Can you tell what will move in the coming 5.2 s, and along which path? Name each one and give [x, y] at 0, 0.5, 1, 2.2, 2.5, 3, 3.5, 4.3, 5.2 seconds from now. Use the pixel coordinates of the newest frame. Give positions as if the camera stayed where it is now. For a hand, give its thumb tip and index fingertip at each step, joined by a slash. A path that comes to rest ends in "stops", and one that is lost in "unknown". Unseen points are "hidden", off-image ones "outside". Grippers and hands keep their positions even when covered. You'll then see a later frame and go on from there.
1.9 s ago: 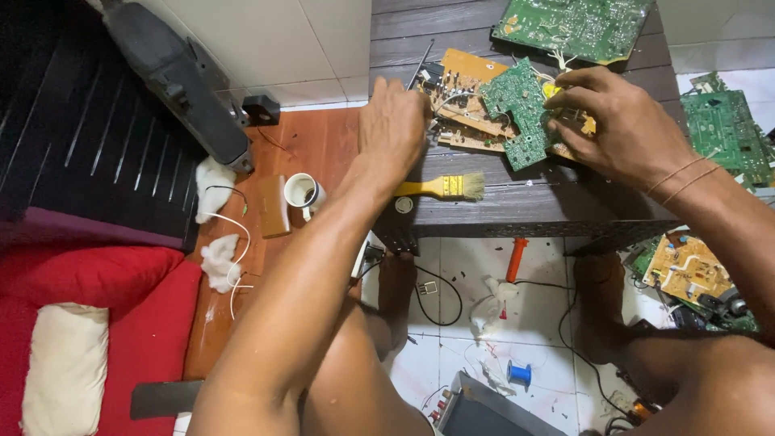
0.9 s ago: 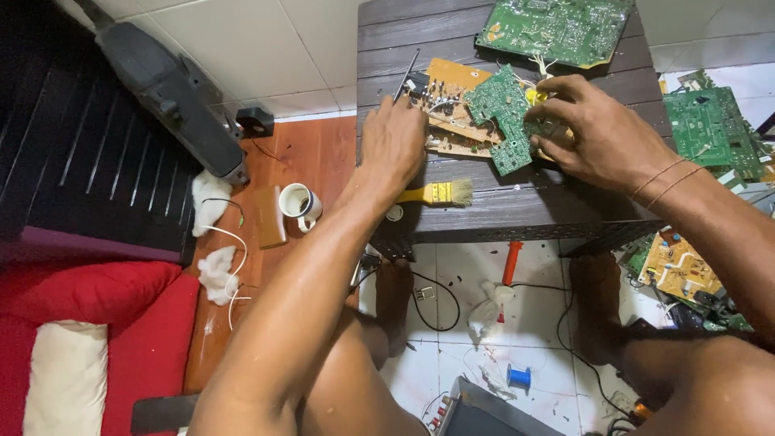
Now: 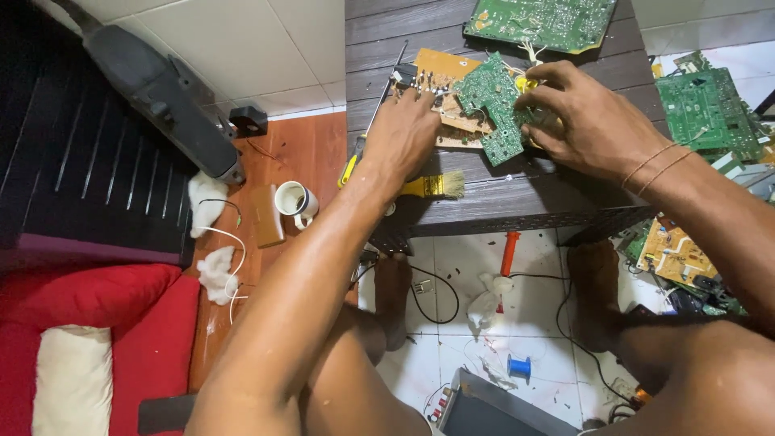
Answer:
long orange circuit board with green underside: [460, 88] [465, 88] [477, 88] [491, 76] [485, 83] [474, 75] [474, 75] [475, 77] [478, 82]
small L-shaped green circuit board: [494, 102] [503, 104] [518, 88] [521, 53] [519, 64] [514, 94] stops
left hand: [428, 123]/[422, 125] [436, 118]/[433, 119] [434, 96]/[431, 107] [423, 137]/[420, 140] [407, 136]/[407, 137] [407, 137]/[405, 142] [442, 116]/[440, 114] [439, 106]/[443, 103] [453, 108]/[454, 97]
right hand: [528, 132]/[524, 110] [529, 155]/[551, 60] [575, 115]/[583, 55] [575, 74]/[580, 76] [575, 88]/[580, 84] [565, 125]/[571, 107] [562, 126]/[570, 108] [561, 130]/[563, 101] [556, 134]/[567, 113]

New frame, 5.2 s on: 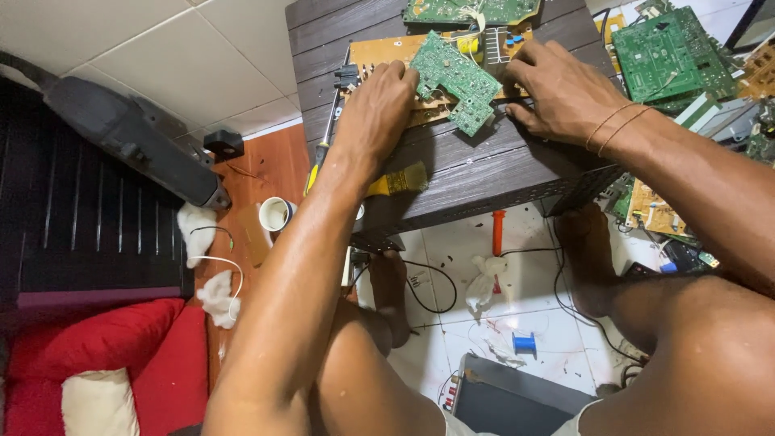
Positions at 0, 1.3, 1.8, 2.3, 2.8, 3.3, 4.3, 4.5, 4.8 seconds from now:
left hand: [405, 98]/[404, 88] [413, 84]/[412, 94] [394, 86]/[405, 82] [364, 91]/[371, 93] [334, 77]/[332, 78] [311, 106]/[327, 115] [354, 92]/[369, 110] [361, 76]/[367, 93] [382, 95]/[390, 101]

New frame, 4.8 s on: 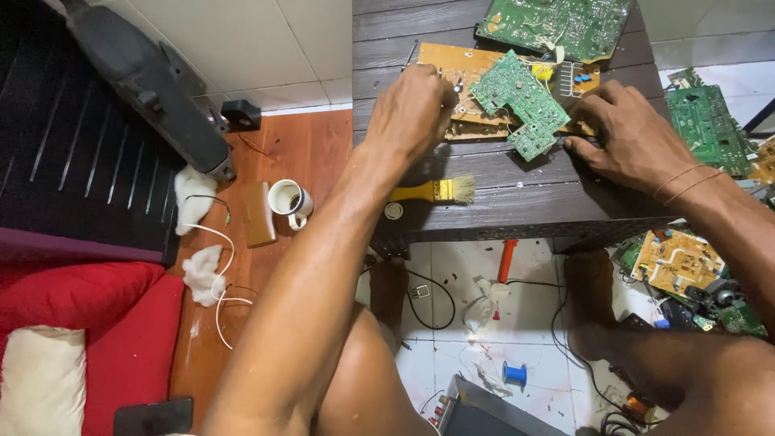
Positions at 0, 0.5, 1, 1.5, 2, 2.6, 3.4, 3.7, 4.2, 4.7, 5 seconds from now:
left hand: [442, 103]/[448, 111] [442, 97]/[447, 104] [446, 79]/[446, 87] [443, 85]/[440, 93] [441, 85]/[439, 92] [440, 92]/[439, 88] [437, 80]/[434, 81] [438, 84]/[434, 85] [436, 93]/[433, 85] [437, 96]/[435, 90] [445, 95]/[440, 89]

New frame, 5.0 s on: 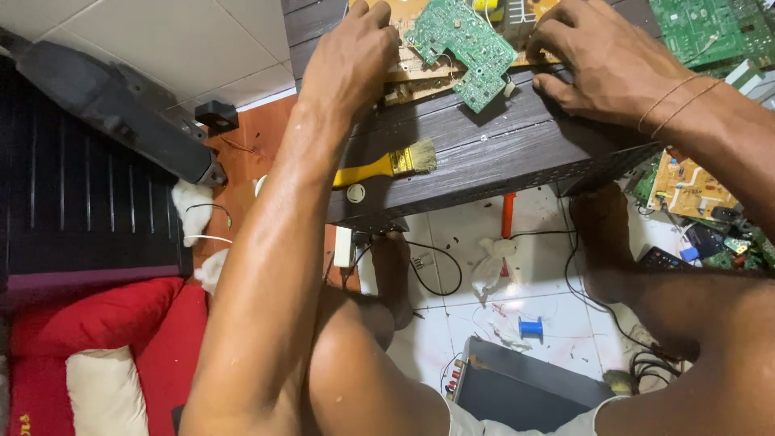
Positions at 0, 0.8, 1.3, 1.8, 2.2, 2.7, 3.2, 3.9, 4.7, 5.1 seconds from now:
left hand: [394, 52]/[387, 46] [374, 52]/[374, 52] [386, 53]/[382, 50] [380, 53]/[375, 53] [392, 65]/[379, 48] [392, 58]/[385, 51] [391, 70]/[400, 63] [411, 77]/[409, 63] [415, 78]/[412, 59] [411, 126]/[418, 116]

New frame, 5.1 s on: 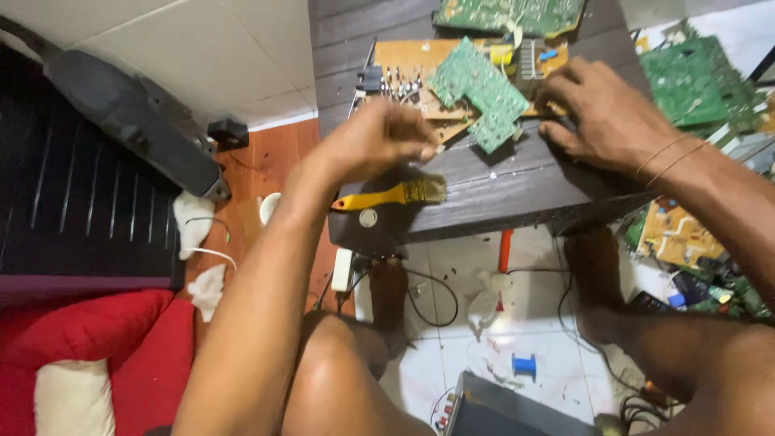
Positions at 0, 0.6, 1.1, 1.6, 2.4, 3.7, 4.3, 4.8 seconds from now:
long orange circuit board with green underside: [448, 73] [456, 68] [464, 65] [462, 73] stops
small L-shaped green circuit board: [482, 91] [482, 91] [482, 91] [482, 91] [475, 80] [528, 38] [534, 46] [531, 73]
left hand: [430, 159]/[436, 150] [427, 194]/[419, 181] [419, 168]/[414, 168] [420, 188]/[398, 173] [420, 177]/[412, 173] [408, 181]/[398, 159] [398, 183]/[396, 163] [398, 171]/[393, 169]
right hand: [544, 128]/[547, 97] [555, 124]/[550, 98] [559, 119]/[554, 96] [551, 105]/[546, 81] [519, 119]/[499, 95] [582, 2]/[580, 5] outside/[585, 14] [603, 33]/[579, 59]

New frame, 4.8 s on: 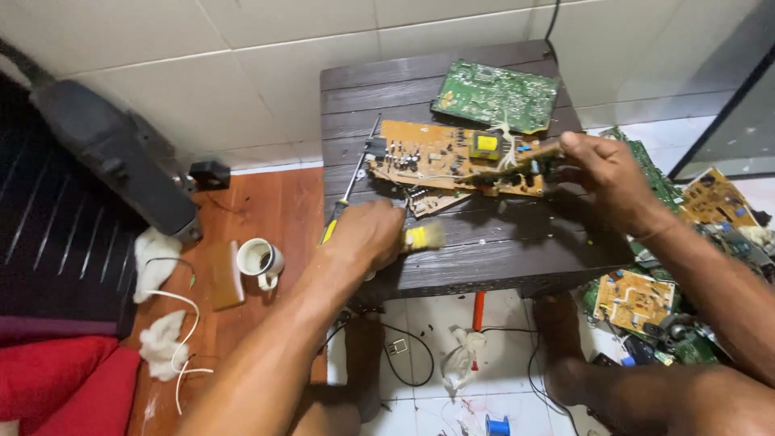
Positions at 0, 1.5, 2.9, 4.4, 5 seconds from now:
long orange circuit board with green underside: [458, 155] [467, 159] [483, 102] [412, 165] [416, 176]
small L-shaped green circuit board: [513, 167] [502, 260] [502, 260] [515, 175] hidden
small tan circuit board with gray cable: [436, 201] [400, 169] hidden [457, 152] [457, 152]
yellow and black screwdriver: [346, 196] [343, 191] [406, 132] [356, 191] [370, 227]
left hand: [389, 236]/[383, 233] [344, 210]/[334, 197] [467, 149]/[419, 152] [390, 174]/[373, 187] [385, 197]/[372, 211]
right hand: [568, 143]/[549, 158] [391, 191]/[399, 145] [520, 62]/[511, 65] [532, 242]/[514, 179] [418, 215]/[413, 133]

